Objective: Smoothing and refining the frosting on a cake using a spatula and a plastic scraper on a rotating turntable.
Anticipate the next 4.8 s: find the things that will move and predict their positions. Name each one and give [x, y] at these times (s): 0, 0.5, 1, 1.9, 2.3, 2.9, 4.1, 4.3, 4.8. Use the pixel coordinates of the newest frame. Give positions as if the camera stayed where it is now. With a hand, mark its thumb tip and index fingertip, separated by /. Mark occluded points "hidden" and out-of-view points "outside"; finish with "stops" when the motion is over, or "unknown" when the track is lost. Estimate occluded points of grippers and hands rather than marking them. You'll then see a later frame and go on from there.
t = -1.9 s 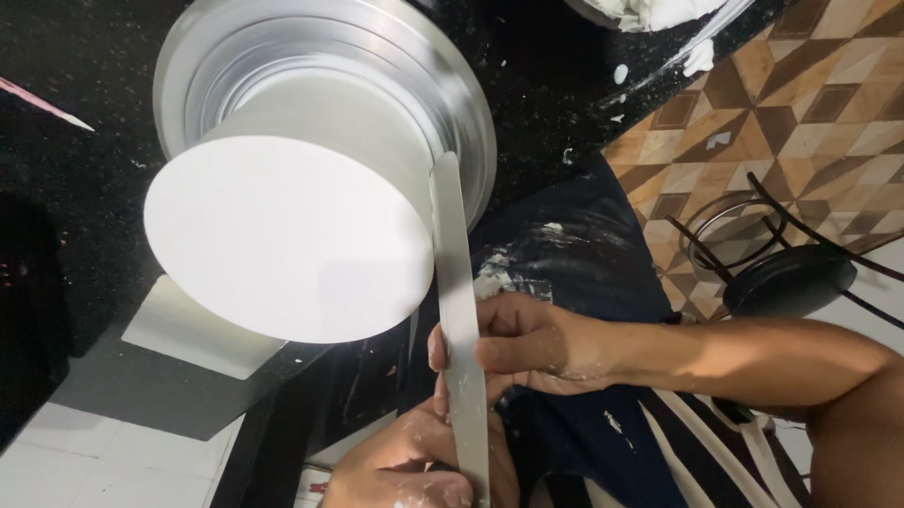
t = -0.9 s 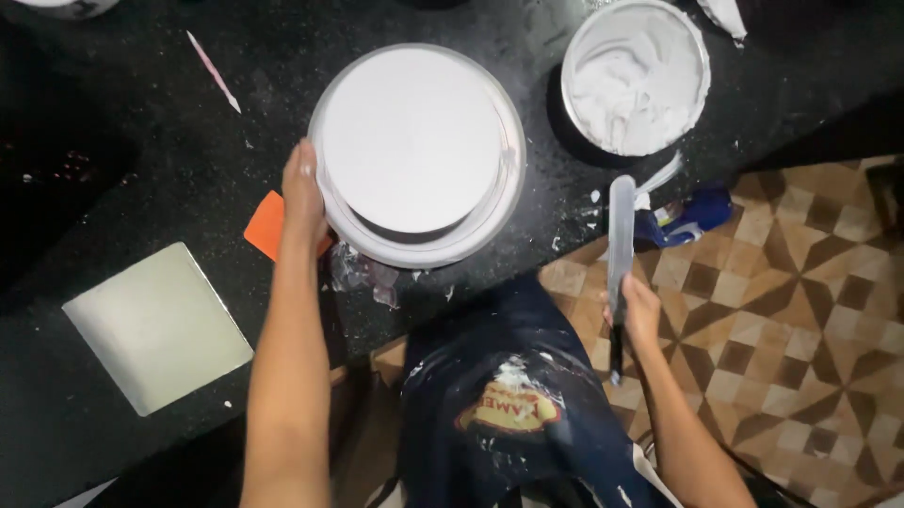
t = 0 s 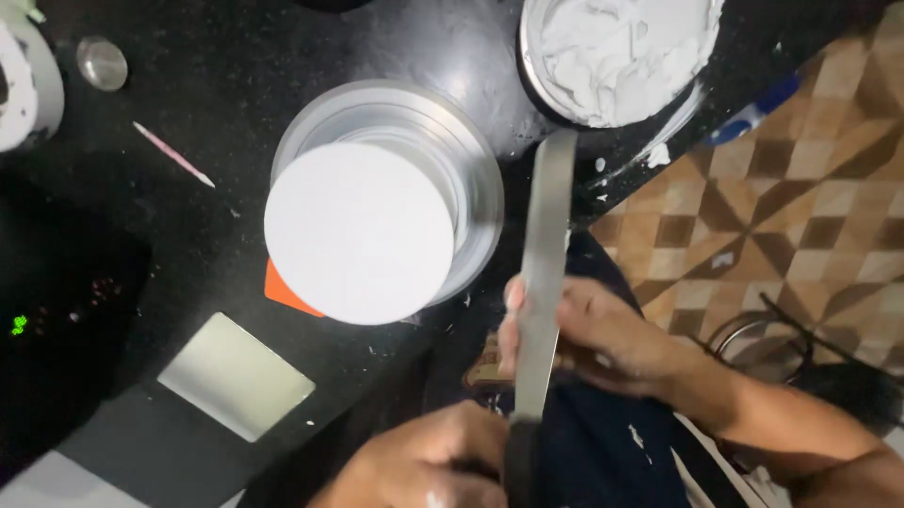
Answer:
long metal spatula with black handle: [538, 332] [480, 297] [466, 289] [464, 295] [463, 296] stops
left hand: [498, 465]/[508, 447] [459, 426]/[479, 434] [442, 426]/[468, 447] [435, 438]/[463, 437] [429, 432]/[450, 424] [427, 432]/[447, 427] [440, 438]/[448, 418] [436, 417]/[453, 402] [435, 422]/[455, 409]
right hand: [561, 302]/[517, 304] [489, 295]/[454, 306] [483, 281]/[444, 299] [481, 289]/[443, 305] [480, 291]/[442, 307] [476, 294]/[439, 310] [473, 302]/[440, 324] stops

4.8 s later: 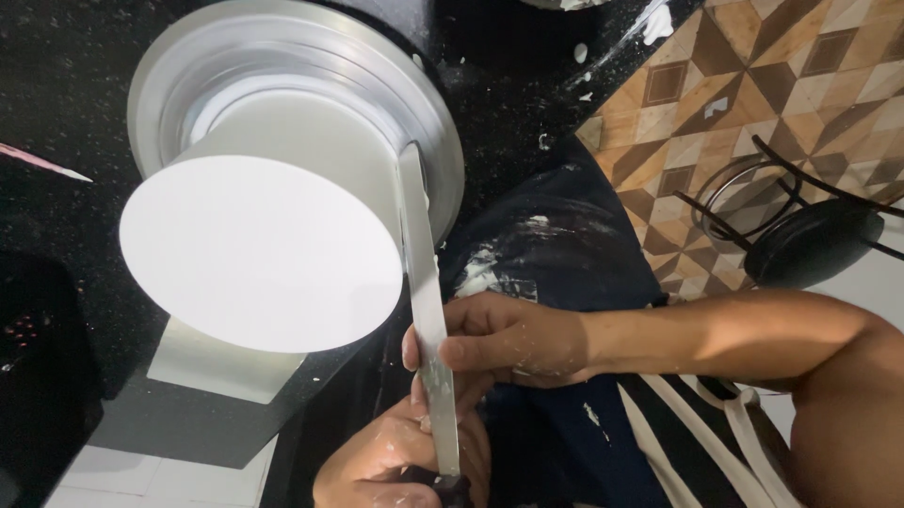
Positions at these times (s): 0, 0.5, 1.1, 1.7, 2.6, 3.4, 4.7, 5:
long metal spatula with black handle: [431, 336] [431, 336] [430, 339] [430, 345] [582, 209] [554, 237] [648, 78] [670, 200]
white frosted cake: [267, 226] [267, 226] [267, 226] [267, 226] [255, 210] [264, 219] stops
frosting-stained grey cloth: hidden hidden hidden hidden [353, 289] [353, 289] [324, 289] [428, 284]
left hand: [425, 503]/[446, 478] [423, 498]/[448, 472] [420, 495]/[444, 482] [426, 501]/[464, 494] [312, 324]/[345, 321] [468, 277]/[474, 257] [360, 266]/[324, 268] [423, 298]/[418, 289]
right hand: [443, 345]/[414, 363] [442, 346]/[414, 364] [441, 347]/[412, 367] [442, 355]/[415, 373] [594, 132]/[540, 133] [568, 261]/[566, 214] [661, 132]/[662, 108] [685, 244]/[688, 216]

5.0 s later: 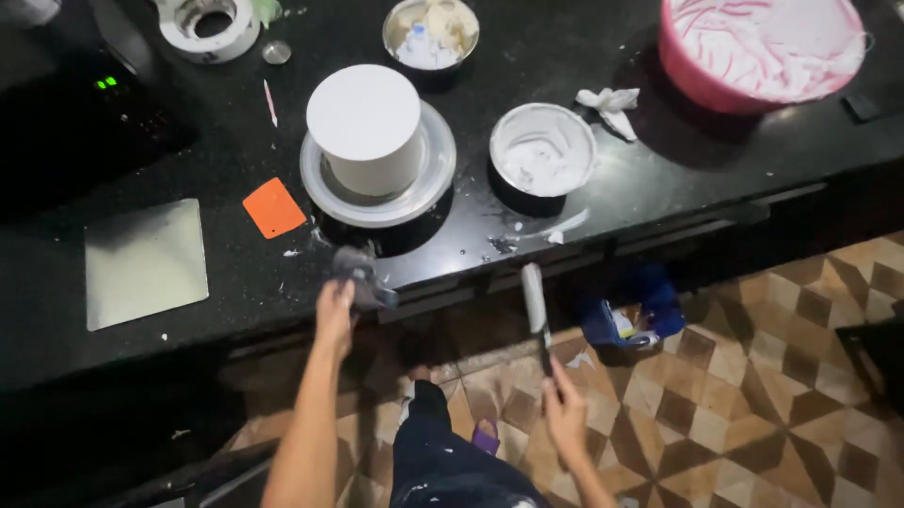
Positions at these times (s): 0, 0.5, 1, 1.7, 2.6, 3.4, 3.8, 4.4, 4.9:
long metal spatula with black handle: [542, 332] [445, 370] [544, 393] [549, 211] [416, 176] [400, 201] [401, 183] [389, 210] [384, 225]
round silver cake turntable: [379, 158] [379, 158] [379, 158] [370, 154] [416, 63] stops
white frosted cake: [367, 127] [367, 127] [367, 127] [364, 142] [392, 64] stops
frosting-stained grey cloth: [362, 277] [449, 365] [344, 278] [308, 238] hidden hidden hidden hidden hidden
left hand: [350, 283]/[349, 282] [455, 366]/[442, 367] [322, 263]/[324, 264] [308, 203]/[318, 203] [400, 249]/[390, 233] [355, 296]/[360, 277] [360, 242]/[365, 238] [359, 297]/[364, 283] [331, 323]/[342, 310]
right hand: [545, 383]/[552, 359] [472, 415]/[471, 384] [560, 449]/[551, 420] [548, 226]/[537, 219] [440, 104]/[409, 130] [433, 107]/[403, 121] [427, 115]/[399, 128] stops

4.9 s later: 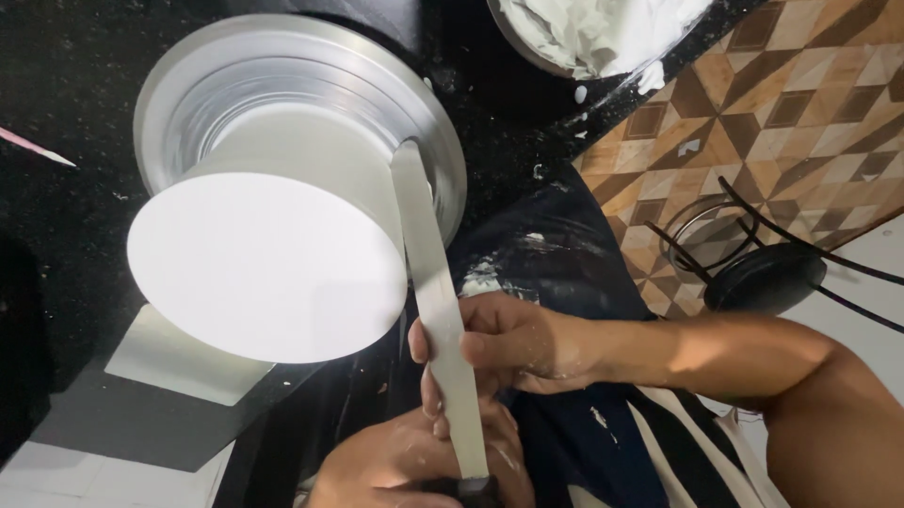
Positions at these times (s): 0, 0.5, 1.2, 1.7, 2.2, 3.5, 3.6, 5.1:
long metal spatula with black handle: [445, 339] [448, 344] [450, 343] [447, 346] [452, 346] [454, 353] [453, 355] [640, 122]
round silver cake turntable: [299, 152] [299, 152] [299, 152] [299, 152] [299, 152] [299, 152] [299, 152] [288, 208]
left hand: [440, 378]/[446, 377] [425, 414]/[452, 398] [446, 420]/[481, 412] [436, 393]/[445, 389] [469, 403]/[490, 391] outside unknown
right hand: [465, 338]/[421, 357] [465, 339]/[426, 360] [465, 339]/[428, 358] [464, 342]/[428, 363] [466, 346]/[432, 365] [466, 354]/[434, 372] [464, 356]/[433, 374] [641, 142]/[621, 160]

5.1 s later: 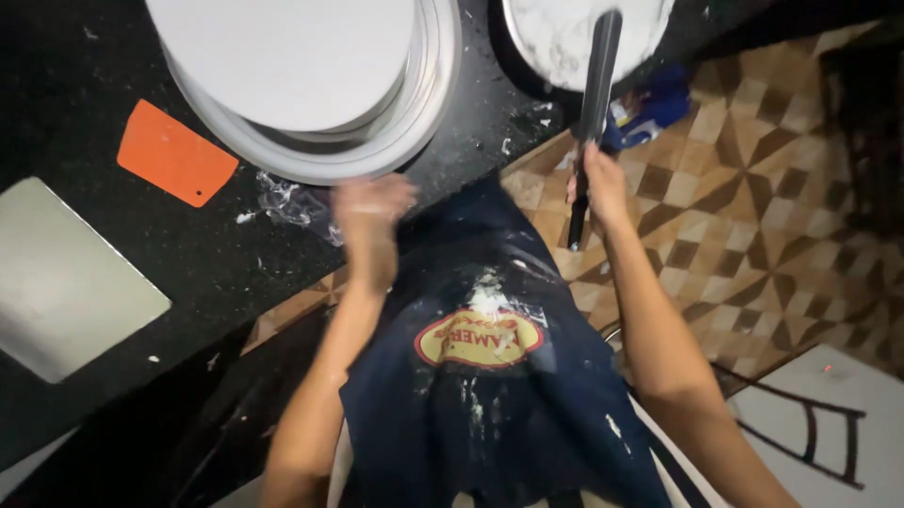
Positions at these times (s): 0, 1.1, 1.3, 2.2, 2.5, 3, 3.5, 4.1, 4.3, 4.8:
long metal spatula with black handle: [592, 130] [500, 189] [495, 194] [542, 177] [610, 139] [558, 195] [489, 167] [488, 185] [489, 187] [489, 193]
round silver cake turntable: [308, 42] [319, 75] [319, 75] [323, 79] [322, 56] [336, 62] [347, 84] stops
white frosted cake: [285, 42] [324, 91] [324, 91] [322, 96] [308, 68] [307, 62] [326, 96] stops
left hand: [388, 189]/[370, 176] [408, 243]/[415, 235] [407, 245]/[413, 237] [330, 183]/[334, 173] [319, 175]/[325, 170] [311, 162]/[317, 146] [432, 216]/[437, 210] [429, 219]/[433, 212] stops
right hand: [592, 144]/[574, 166] [512, 212]/[505, 162] [507, 219]/[502, 168] [552, 213]/[557, 172] [592, 191]/[610, 160] [570, 239]/[570, 202] [509, 204]/[495, 164] [503, 216]/[487, 173] [502, 219]/[488, 177] [503, 226]/[489, 183]

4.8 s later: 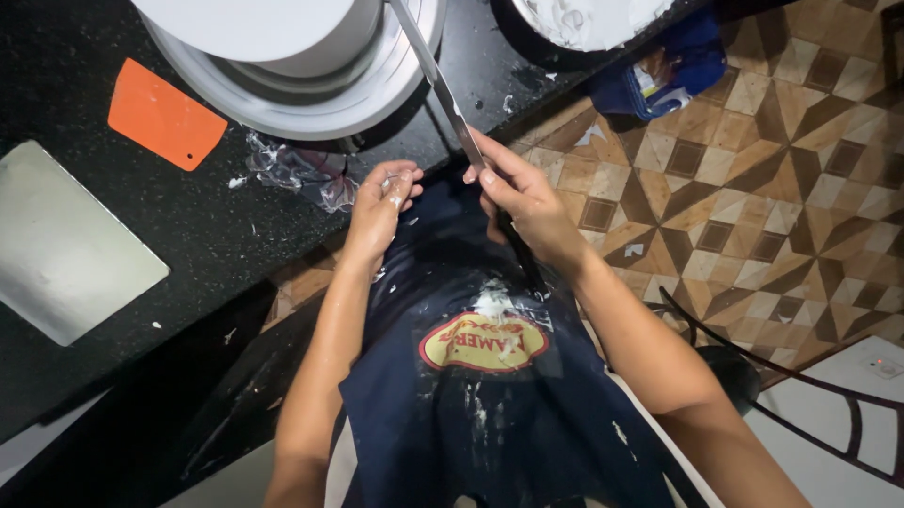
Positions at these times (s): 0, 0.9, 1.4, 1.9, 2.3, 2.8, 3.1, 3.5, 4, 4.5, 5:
long metal spatula with black handle: [468, 141] [515, 141] [613, 93] outside [687, 49] [493, 131] [404, 203] [614, 103] outside outside outside
round silver cake turntable: [292, 17] outside outside stops
white frosted cake: [261, 25] [248, 5] outside stops
frosting-stained grey cloth: [301, 172] [301, 172] [301, 172] [301, 172] [301, 172] [381, 229] [412, 217] [367, 189] [268, 187] [231, 275] [94, 342]
orange plastic scraper: [165, 114] [165, 114] [165, 114] [165, 114] [165, 114] [165, 114] [165, 114] [165, 114] [165, 114] [165, 114] [153, 133]
metal bowl of white frosting: [590, 14] [590, 14] [590, 14] outside outside stops
left hand: [409, 176]/[415, 168] [305, 121]/[309, 112] [432, 140]/[438, 118] outside [423, 124]/[414, 115] [380, 231]/[380, 213] [431, 185]/[419, 179] [359, 188]/[342, 186] [344, 185]/[285, 169] [295, 247]/[281, 225] [163, 280]/[163, 287]
right hand: [481, 177]/[468, 131] [538, 204]/[529, 162] [608, 166]/[618, 131] outside [711, 68]/[707, 75] [560, 132]/[530, 110] [472, 198]/[444, 179] [670, 103]/[645, 86] outside [162, 184]/[110, 118] [171, 177]/[136, 114]

